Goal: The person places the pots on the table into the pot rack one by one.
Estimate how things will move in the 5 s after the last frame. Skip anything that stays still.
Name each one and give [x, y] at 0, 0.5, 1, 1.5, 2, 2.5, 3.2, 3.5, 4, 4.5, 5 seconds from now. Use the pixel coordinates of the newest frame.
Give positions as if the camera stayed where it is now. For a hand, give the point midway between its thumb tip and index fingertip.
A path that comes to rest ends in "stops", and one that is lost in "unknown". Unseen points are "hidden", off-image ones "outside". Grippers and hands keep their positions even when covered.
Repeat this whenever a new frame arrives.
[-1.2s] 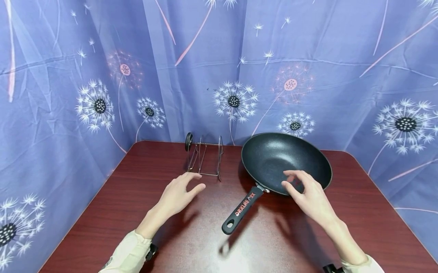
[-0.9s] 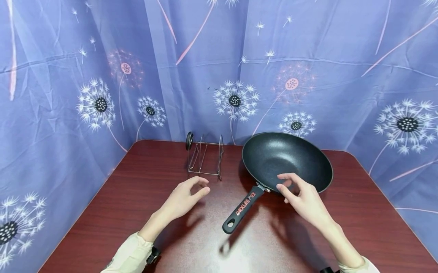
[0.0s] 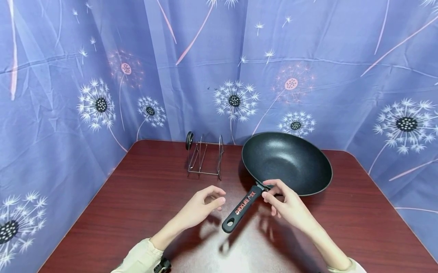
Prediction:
black wok with long handle: [284, 164] [284, 164] [284, 164] [284, 164] [284, 164] [284, 164] [285, 163] [288, 158] [286, 149] [281, 142] [275, 133]
left hand: [227, 198] [234, 202] [245, 209] [247, 206] [249, 203] [249, 204] [253, 201] [257, 200] [256, 199] [250, 200] [246, 199]
right hand: [265, 189] [258, 189] [253, 190] [253, 189] [253, 190] [252, 189] [255, 187] [257, 184] [255, 180] [250, 179] [245, 177]

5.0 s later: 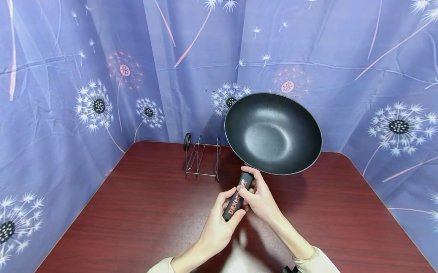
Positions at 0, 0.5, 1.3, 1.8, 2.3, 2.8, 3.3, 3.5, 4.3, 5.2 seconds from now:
black wok with long handle: [272, 135] [267, 129] [254, 120] [248, 119] [237, 113] [227, 107] [218, 105] [214, 103] [194, 102] [178, 103]
left hand: [243, 200] [240, 199] [233, 195] [228, 197] [220, 197] [212, 194] [202, 194] [200, 194] [186, 196] [176, 196]
right hand: [242, 178] [238, 176] [231, 173] [226, 174] [219, 172] [211, 171] [203, 170] [200, 169] [185, 170] [174, 172]

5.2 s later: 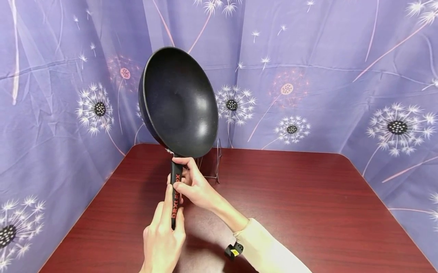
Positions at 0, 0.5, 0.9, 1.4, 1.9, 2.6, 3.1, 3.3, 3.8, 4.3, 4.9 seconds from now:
black wok with long handle: [179, 105] [181, 111] [184, 111] [188, 111] [192, 112] [196, 114] [196, 114] [196, 115] [198, 116] [203, 119] [209, 124]
left hand: [177, 198] [179, 199] [181, 199] [185, 199] [189, 199] [192, 197] [195, 198] [196, 197] [198, 199] [201, 202] [207, 205]
right hand: [175, 173] [178, 174] [181, 173] [185, 172] [188, 170] [190, 168] [192, 170] [193, 170] [196, 173] [200, 176] [206, 178]

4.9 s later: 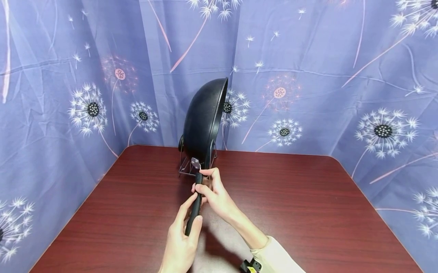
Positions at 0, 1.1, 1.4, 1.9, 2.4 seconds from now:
black wok with long handle: [204, 125] [212, 136] stops
left hand: [202, 205] [209, 206] [212, 206] [218, 208] [220, 208]
right hand: [201, 179] [207, 184] [209, 185] [212, 185] [213, 184]

